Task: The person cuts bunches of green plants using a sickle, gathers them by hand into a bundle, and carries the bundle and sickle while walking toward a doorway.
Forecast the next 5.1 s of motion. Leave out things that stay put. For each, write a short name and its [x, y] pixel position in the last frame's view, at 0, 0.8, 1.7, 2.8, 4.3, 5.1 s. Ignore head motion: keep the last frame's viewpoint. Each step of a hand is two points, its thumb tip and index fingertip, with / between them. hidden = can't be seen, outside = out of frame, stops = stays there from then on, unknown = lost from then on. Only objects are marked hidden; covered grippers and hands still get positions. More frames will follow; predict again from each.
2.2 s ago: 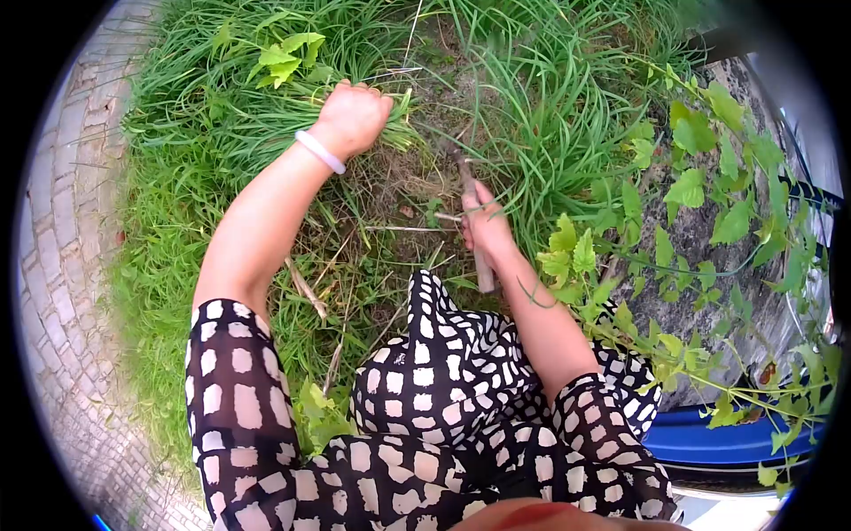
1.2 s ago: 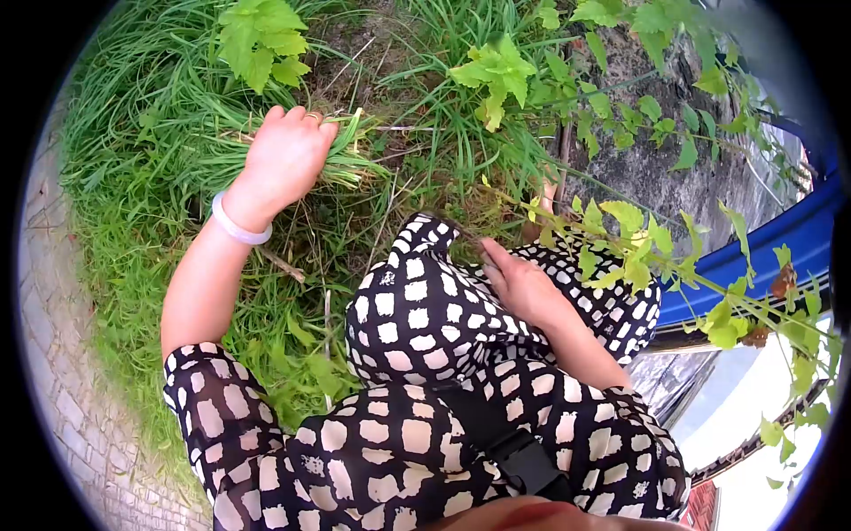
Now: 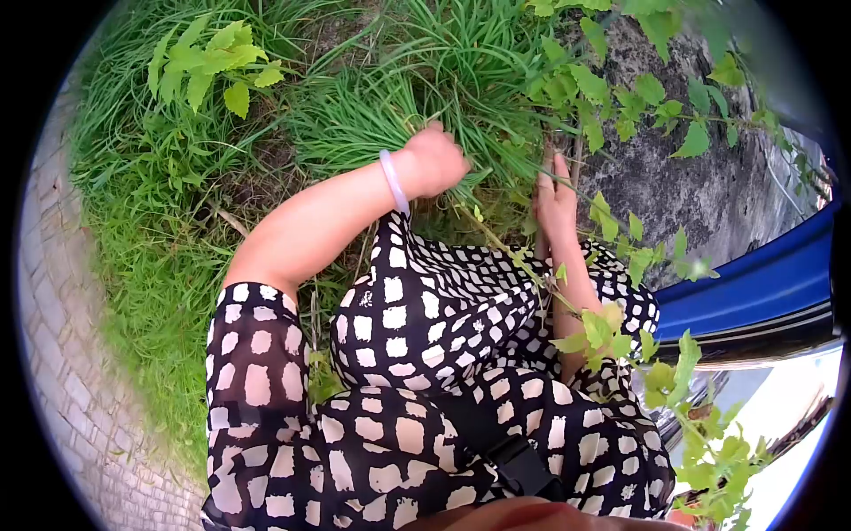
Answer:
curved metal sickle: [549, 143] hidden hidden hidden [461, 126] [517, 65]
bundle of green chives: [372, 126] [351, 96] [350, 82] [355, 77] [335, 123] [171, 177]
wooden handle stick: [541, 232] hidden hidden hidden [485, 169] [547, 171]
left hand: [443, 172]/[454, 166] [412, 113]/[409, 106] [411, 91]/[422, 76] [415, 107]/[413, 95] [302, 166]/[324, 148] [118, 215]/[126, 204]
right hand: [539, 174]/[549, 154] [504, 152]/[514, 131] [477, 124]/[470, 112] [492, 143]/[493, 133] [475, 142]/[475, 156] [546, 102]/[524, 111]

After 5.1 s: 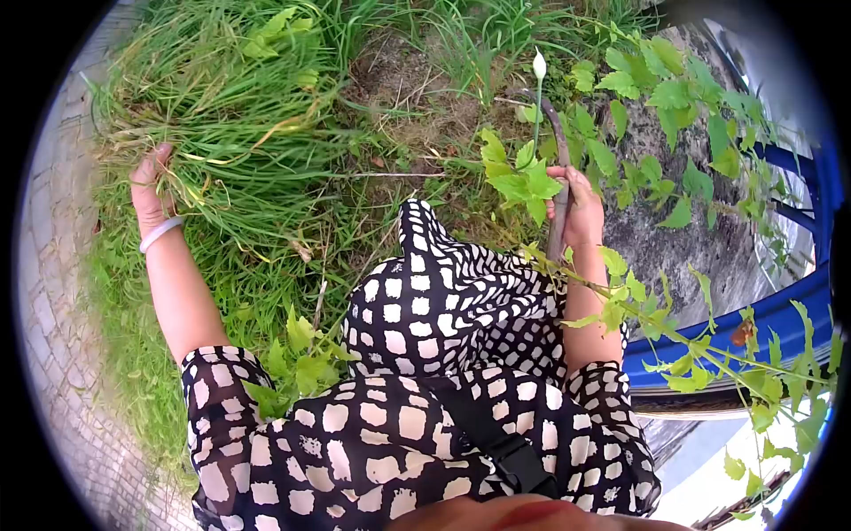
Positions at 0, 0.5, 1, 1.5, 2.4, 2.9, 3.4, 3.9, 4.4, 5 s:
curved metal sickle: [558, 135] [584, 193] [588, 264] outside outside [770, 471] [630, 239] [528, 69] [412, 18] [433, 69]
bundle of green chives: [219, 133] [197, 313] [220, 432] outside outside [385, 515] [196, 385] [325, 125] [240, 123] [338, 52]
wooden handle stick: [557, 228] [588, 294] [570, 371] [519, 497] outside outside [166, 382] [424, 73] [422, 59] [422, 59]
left hand: [156, 151]/[166, 142] [163, 344]/[162, 327] [234, 453]/[208, 431] outside/[269, 527] outside/[510, 516] outside/[364, 494] [259, 419]/[211, 373] [375, 150]/[375, 128] [244, 143]/[240, 121] [393, 87]/[400, 78]
right hand: [573, 173]/[552, 175] [600, 206]/[580, 209] [548, 326]/[538, 332] [557, 530]/[512, 508] outside [684, 483]/[663, 479] [623, 279]/[598, 283] [530, 114]/[511, 114] [419, 43]/[408, 50] [364, 168]/[366, 166]

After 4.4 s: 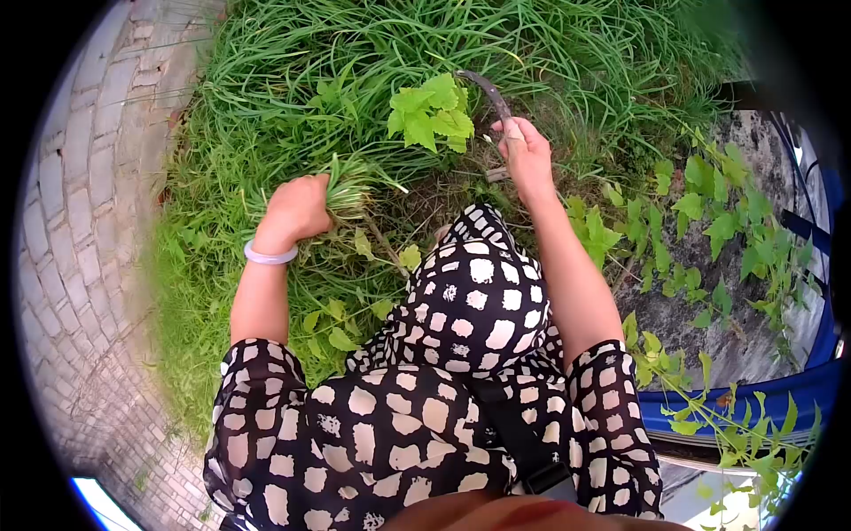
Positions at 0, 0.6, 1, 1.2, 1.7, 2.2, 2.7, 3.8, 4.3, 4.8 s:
curved metal sickle: [496, 97] [515, 151] [523, 179] [514, 111] [485, 132] [485, 130] [475, 92] [474, 112] [451, 79] [455, 100]
bundle of green chives: [319, 192] [418, 124] [381, 111] [384, 107] [374, 106] [375, 104] [373, 97] [372, 98] [364, 95] [366, 106]
left hand: [324, 215]/[319, 190] [476, 169]/[482, 159] [439, 116]/[443, 104] [441, 113]/[444, 104] [440, 115]/[439, 111] [433, 106]/[434, 100] [432, 90]/[443, 79] [414, 100]/[419, 91] [402, 98]/[408, 89] [405, 109]/[409, 106]
right hand: [504, 127]/[492, 133] [440, 240]/[441, 236] [529, 191]/[526, 200] [522, 125]/[519, 133] [493, 142]/[497, 145] [488, 147]/[486, 145] [481, 91]/[485, 91] [475, 110]/[482, 115] [468, 97]/[457, 81] [477, 123]/[461, 104]

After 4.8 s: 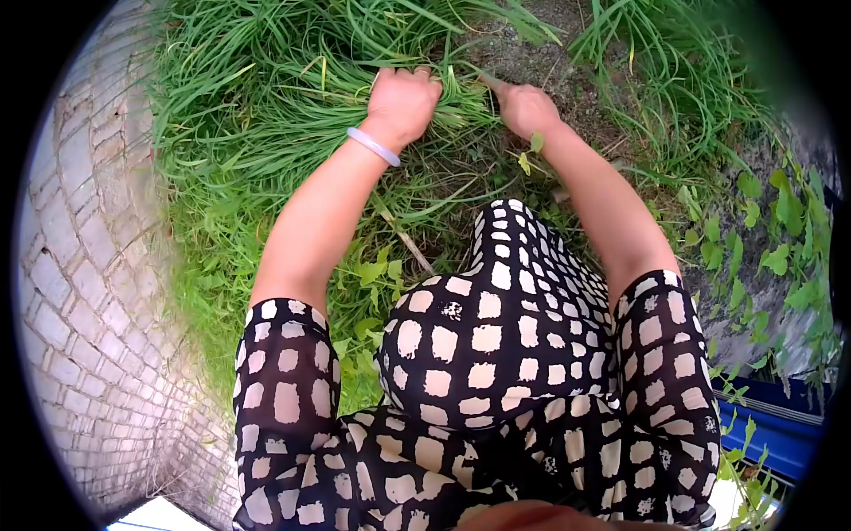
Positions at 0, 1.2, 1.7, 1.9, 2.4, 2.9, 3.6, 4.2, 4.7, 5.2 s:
curved metal sickle: [481, 77] [527, 59] [465, 62] [481, 97] [573, 95] [515, 9] [514, 80] [595, 192] [668, 163] [635, 146]
bundle of green chives: [359, 106] [349, 109] [342, 139] [307, 134] [297, 201] [338, 56] [362, 94] [347, 113] [528, 36] outside
left hand: [415, 101]/[419, 94] [397, 127]/[405, 110] [409, 158]/[397, 135] [360, 141]/[358, 120] [305, 224]/[314, 202] [417, 47]/[422, 33] [407, 111]/[410, 105] [338, 148]/[345, 127] [575, 100]/[573, 93] [554, 42]/[552, 37]
right hand: [516, 107]/[490, 80] [537, 71]/[536, 62] [477, 82]/[467, 65] [513, 125]/[500, 104] [578, 115]/[580, 98] [520, 31]/[521, 14] [530, 96]/[526, 76] [592, 218]/[594, 205] [649, 166]/[656, 163] [633, 161]/[636, 155]

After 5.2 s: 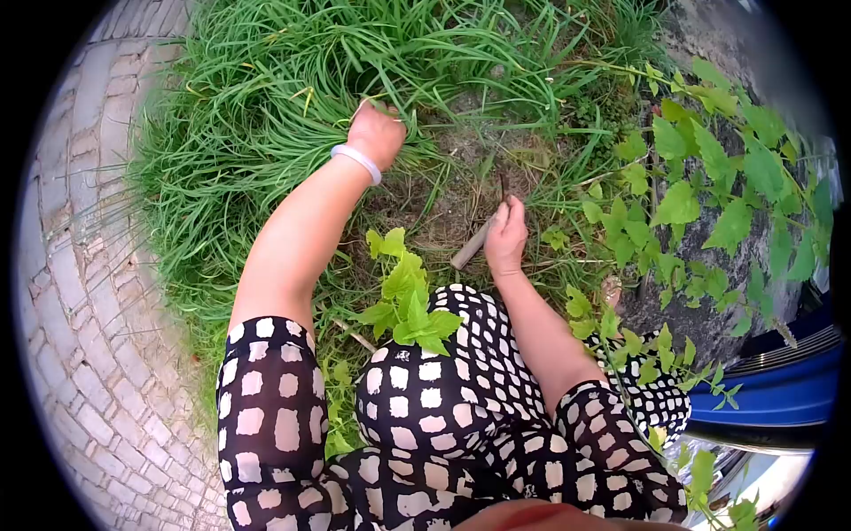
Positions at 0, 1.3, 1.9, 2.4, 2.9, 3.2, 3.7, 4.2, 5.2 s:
curved metal sickle: [505, 186] hidden [416, 72] [432, 92] [433, 118] [449, 109] [408, 82] [377, 73] [364, 90]
bundle of green chives: [326, 130] [321, 111] [316, 98] [320, 109] [260, 269] [243, 335] [268, 227] [278, 158] [282, 152]
left hand: [386, 143]/[386, 137] [386, 123]/[399, 108] [374, 89]/[378, 80] [369, 114]/[381, 94] [276, 289]/[269, 251] [266, 358]/[243, 330] [300, 236]/[299, 228] [337, 143]/[357, 107] [321, 131]/[321, 120]
right hand: [507, 201]/[512, 193] [429, 73]/[423, 69] [426, 81]/[425, 76] [444, 106]/[443, 100] [450, 140]/[454, 132] [457, 129]/[461, 122] [419, 99]/[420, 95] [376, 81]/[375, 73] [368, 94]/[370, 85]

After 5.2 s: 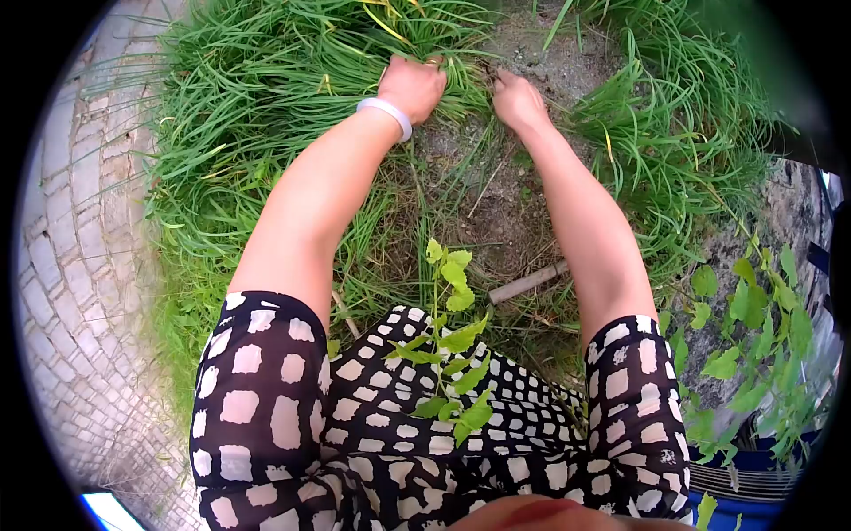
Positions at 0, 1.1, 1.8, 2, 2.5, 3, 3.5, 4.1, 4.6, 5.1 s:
curved metal sickle: [492, 73] [536, 175] [621, 233] [554, 290] [569, 312] hidden hidden hidden outside outside
bundle of green chives: [366, 90] [238, 270] [266, 227] [261, 222] [266, 225] [138, 449] hidden hidden hidden hidden
wooden handle stick: [528, 283] [528, 283] [528, 283] [533, 281] [594, 261] hidden hidden hidden outside outside
left hand: [424, 91]/[428, 78] [236, 318]/[203, 279] [280, 272]/[247, 222] [273, 268]/[247, 227] [292, 278]/[256, 201] [270, 521]/[123, 396] unknown
right hand: [496, 82]/[499, 71] [546, 208]/[537, 204] [594, 247]/[592, 264] [537, 288]/[536, 300] [554, 269]/[556, 262] [257, 499]/[217, 350] unknown

